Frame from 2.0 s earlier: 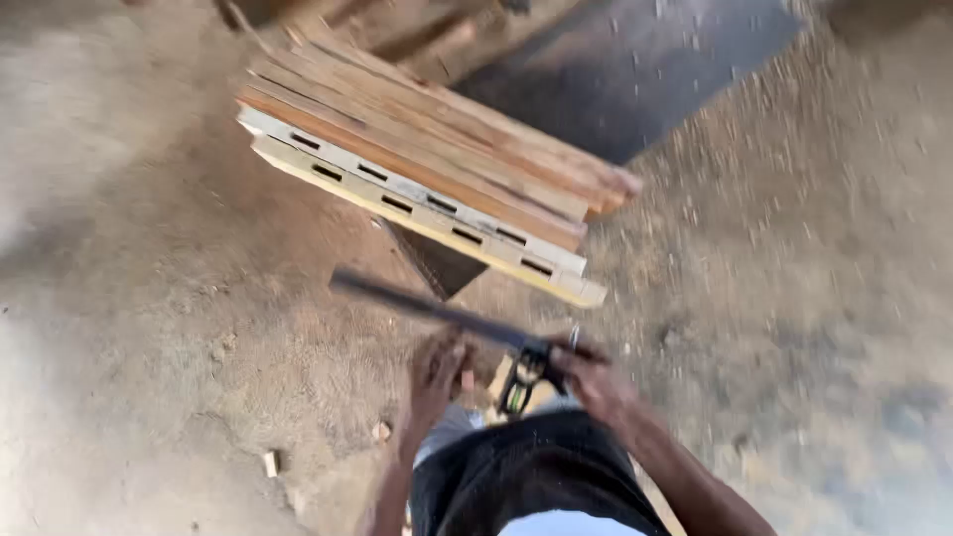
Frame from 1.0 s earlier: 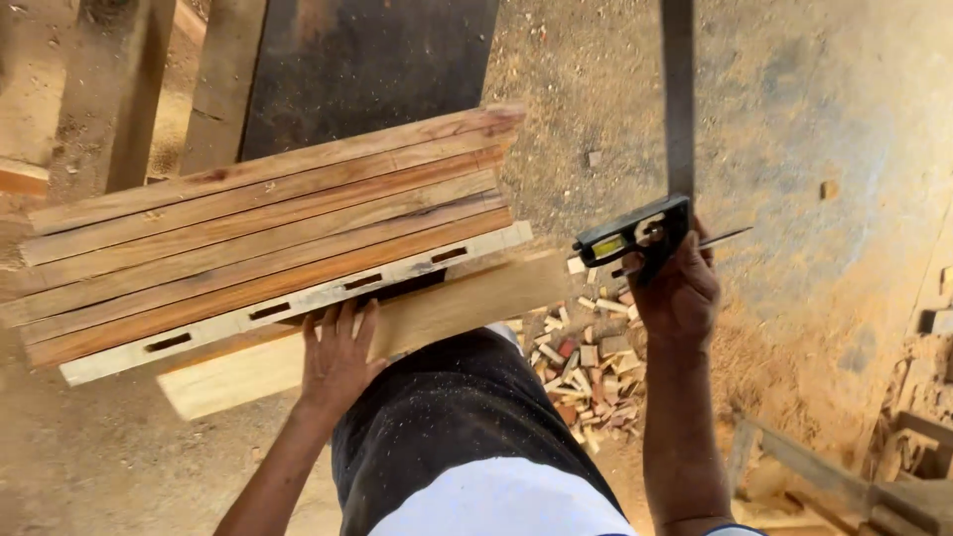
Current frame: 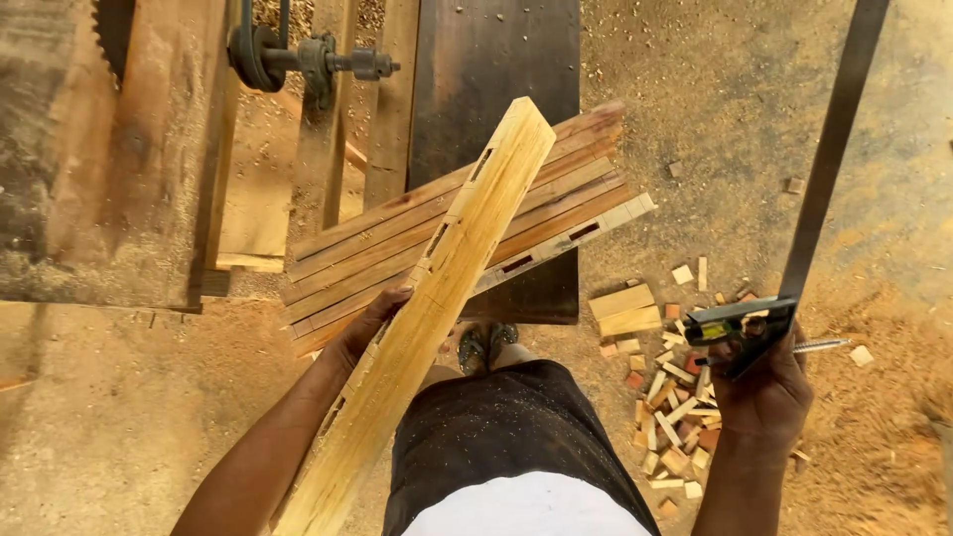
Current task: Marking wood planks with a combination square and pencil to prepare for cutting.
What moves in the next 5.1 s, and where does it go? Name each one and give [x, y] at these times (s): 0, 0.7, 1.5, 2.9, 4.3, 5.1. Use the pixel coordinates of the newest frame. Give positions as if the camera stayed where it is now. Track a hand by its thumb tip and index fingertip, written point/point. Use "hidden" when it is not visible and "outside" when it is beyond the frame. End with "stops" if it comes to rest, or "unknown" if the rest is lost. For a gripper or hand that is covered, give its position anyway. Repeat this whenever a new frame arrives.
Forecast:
combination square: [804, 246] [731, 268] [707, 274] [688, 257] [695, 277] [536, 320]
silver marking pen: [812, 347] [770, 352] [737, 353] [717, 336] [727, 352] [586, 385]
pale mortised plank: [417, 320] [416, 289] [430, 266] [417, 289] [417, 272] [406, 260]
left hand: [408, 288]/[443, 300] [409, 308]/[403, 288] [389, 292]/[370, 281] [376, 299]/[368, 303] [445, 297]/[426, 244] [505, 317]/[514, 324]
right hand: [795, 334]/[784, 321] [743, 347]/[739, 329] [716, 345]/[717, 327] [698, 330]/[699, 314] [703, 342]/[707, 327] [581, 385]/[570, 378]

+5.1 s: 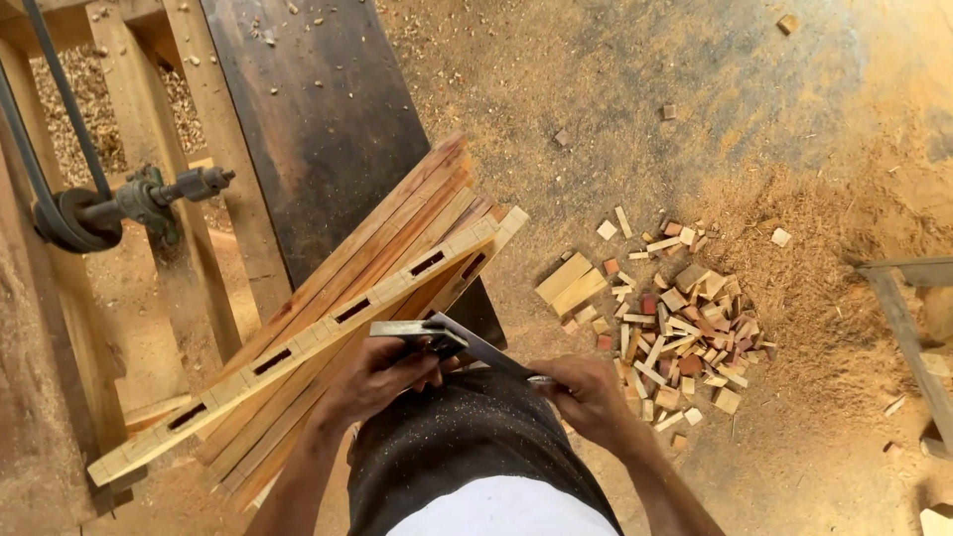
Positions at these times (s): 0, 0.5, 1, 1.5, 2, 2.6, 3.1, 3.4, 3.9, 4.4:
combination square: [469, 341] [481, 322] [488, 286] [491, 277] [491, 283] [487, 285] [481, 271] [479, 273] [478, 270] [480, 261]
silver marking pen: [542, 381] [545, 361] [535, 329] [545, 345] [545, 335] [540, 336] [536, 304] [552, 283] [558, 296] [531, 292]
pale mortised plank: [305, 345] [315, 353] [353, 313] stops
left hand: [427, 362]/[444, 357] [324, 348]/[304, 347] [439, 290]/[425, 256] [467, 270]/[461, 237] [465, 284]/[476, 254] [456, 291]/[471, 263] [458, 292]/[467, 264] [456, 295]/[463, 268] [456, 291]/[461, 264] [450, 281]/[464, 254]
right hand: [536, 384]/[525, 379] [538, 366]/[529, 369] [517, 342]/[512, 338] [527, 347]/[525, 340] [524, 336]/[520, 347] [526, 332]/[522, 344] [515, 303]/[511, 288] [538, 288]/[538, 270] [549, 291]/[531, 280] [505, 282]/[501, 267]

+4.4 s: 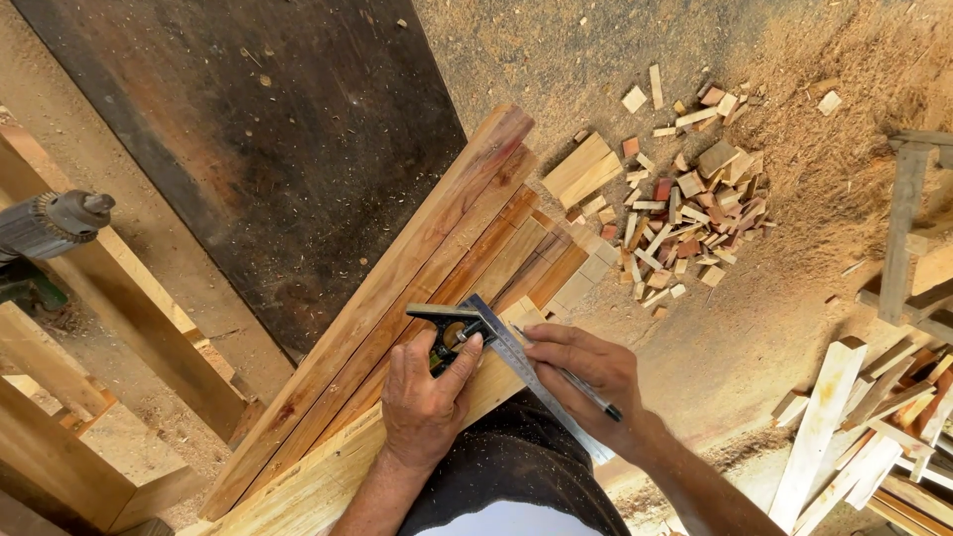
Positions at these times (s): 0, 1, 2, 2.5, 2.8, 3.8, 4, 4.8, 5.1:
combination square: [500, 333] [493, 327] [496, 333] [481, 330] [581, 383] [673, 298] [640, 291] [456, 312] [456, 311]
silver marking pen: [573, 378] [573, 373] [564, 389] [597, 426] [606, 444] hidden hidden [546, 352] [543, 348]
pale mortised plank: [357, 454] [357, 454] [357, 454] [357, 454] [357, 454] outside outside [349, 472] [349, 472]
left hand: [469, 364]/[478, 336] [472, 356]/[470, 328] [465, 359]/[473, 332] [461, 360]/[456, 333] [562, 462]/[554, 464] unknown
right hand: [538, 362]/[529, 347] [542, 370]/[534, 374] [529, 371]/[520, 359] [568, 426]/[560, 421] [619, 400]/[570, 408] [711, 368]/[688, 348] [666, 360]/[644, 339] [518, 350]/[502, 337] [517, 341]/[503, 332]

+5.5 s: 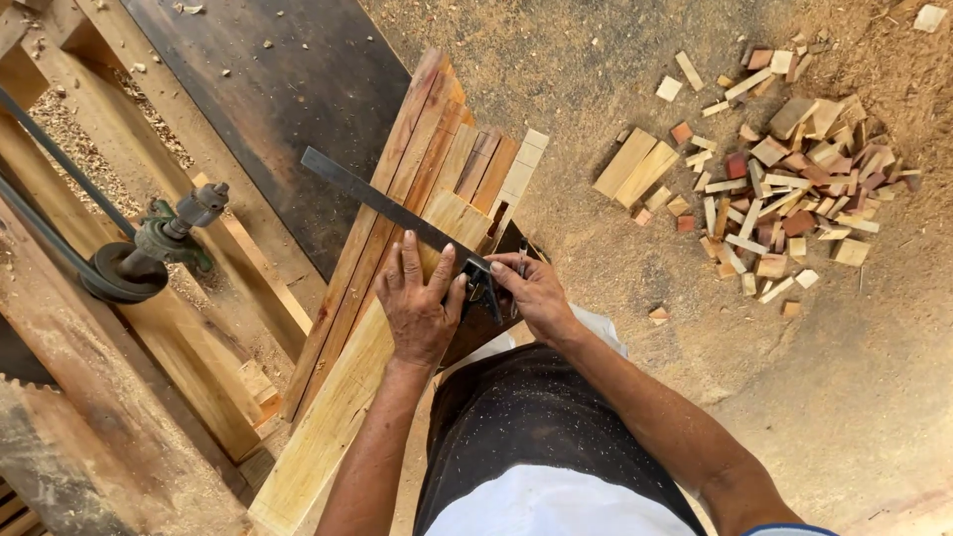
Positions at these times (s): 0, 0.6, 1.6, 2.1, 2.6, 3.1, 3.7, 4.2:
combination square: [435, 238] [429, 239] [415, 246] [407, 240] [403, 228] [415, 217] stops
silver marking pen: [521, 275] [519, 279] [513, 273] [529, 266] [441, 229] [533, 266] [502, 266] [501, 268]
left hand: [464, 277]/[452, 248] [460, 279]/[448, 250] [452, 286]/[437, 256] [449, 286]/[434, 259] [451, 283]/[437, 252] [451, 272]/[437, 243] [447, 262]/[435, 233] [445, 265]/[434, 236]
right hand: [494, 267]/[483, 265] [492, 270]/[482, 266] [484, 276]/[473, 274] [505, 257]/[493, 261] [423, 234]/[409, 225] [514, 278]/[513, 285] [478, 258]/[466, 252] [476, 261]/[465, 254]

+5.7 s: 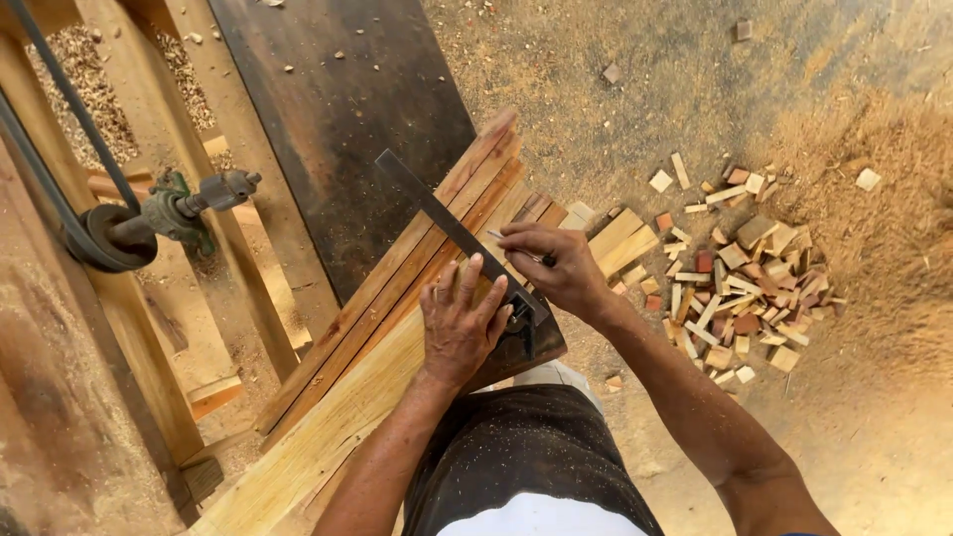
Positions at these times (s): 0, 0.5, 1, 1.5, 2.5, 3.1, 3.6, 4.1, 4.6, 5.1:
combination square: [484, 259] [484, 246] [537, 241] [688, 216] [678, 228] [679, 215] [684, 206] [681, 223] [683, 224] [664, 221]
silver marking pen: [523, 247] [606, 317] [579, 338] [669, 327] [684, 343] [675, 336] [685, 335] [693, 344] [687, 345] [678, 338]
pale mortised plank: [362, 395] [362, 395] [394, 348] [318, 196] [330, 205] stops
pale mortised plank: [575, 220] [575, 220] [575, 220] [575, 220] [470, 356] [450, 382] [416, 367] [378, 340] [364, 322] [360, 321]
left hand: [508, 310]/[501, 280] [514, 302]/[505, 273] [426, 371]/[379, 315] [359, 210]/[310, 190] [460, 374]/[467, 346] [449, 393]/[439, 352] [410, 382]/[414, 344] [384, 343]/[383, 324] [381, 332]/[375, 290] [381, 331]/[373, 296]
right hand: [508, 255]/[501, 243] [587, 320]/[579, 322] [590, 289]/[581, 276] [694, 289]/[690, 267] [703, 305]/[695, 288] [701, 290]/[695, 278] [711, 287]/[708, 273] [715, 299]/[704, 283] [715, 301]/[704, 285] [700, 295]/[689, 279]

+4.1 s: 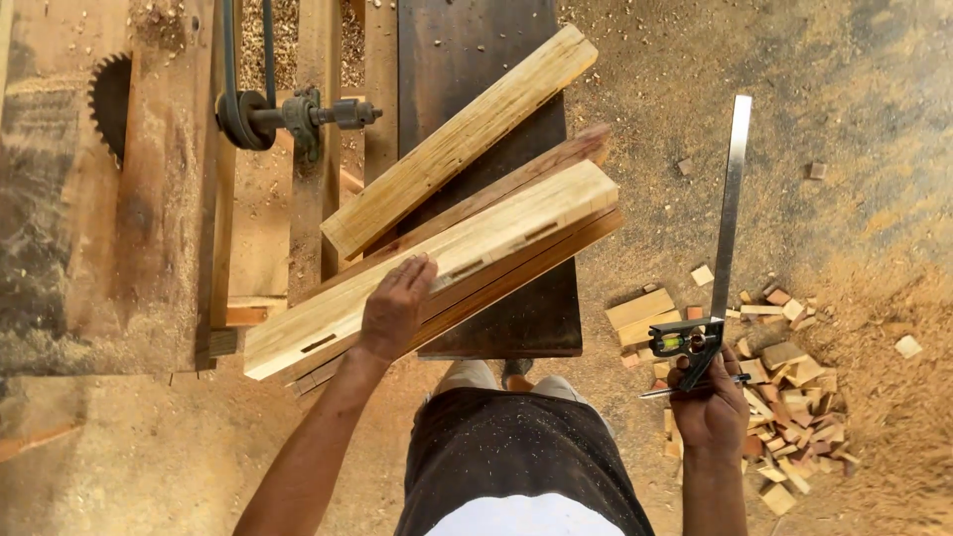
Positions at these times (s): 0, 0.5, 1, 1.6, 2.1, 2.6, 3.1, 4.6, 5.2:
combination square: [721, 283] [721, 285] [707, 277] [706, 276] [658, 256] [632, 252] [596, 220] [592, 201] [574, 208]
silver marking pen: [689, 387] [682, 388] [677, 378] [679, 375] [634, 356] [658, 339] [631, 297] [622, 293] [646, 227]
pale mortised plank: [435, 268] [427, 248] [422, 245] [437, 267] [430, 272] [474, 275] [528, 273] stops
left hand: [423, 278]/[432, 261] [425, 268]/[437, 228] [423, 267]/[428, 234] [438, 303]/[417, 248] [428, 310]/[414, 239] [451, 319]/[438, 242] [600, 288]/[606, 229] [591, 252]/[596, 225] [573, 266]/[582, 241]
right hand: [724, 356]/[719, 340] [722, 358]/[718, 342] [712, 348]/[708, 333] [708, 348]/[704, 331] [670, 325]/[667, 305] [658, 315]/[651, 300] [619, 278]/[610, 266] [617, 267]/[606, 248] [637, 229]/[630, 219]

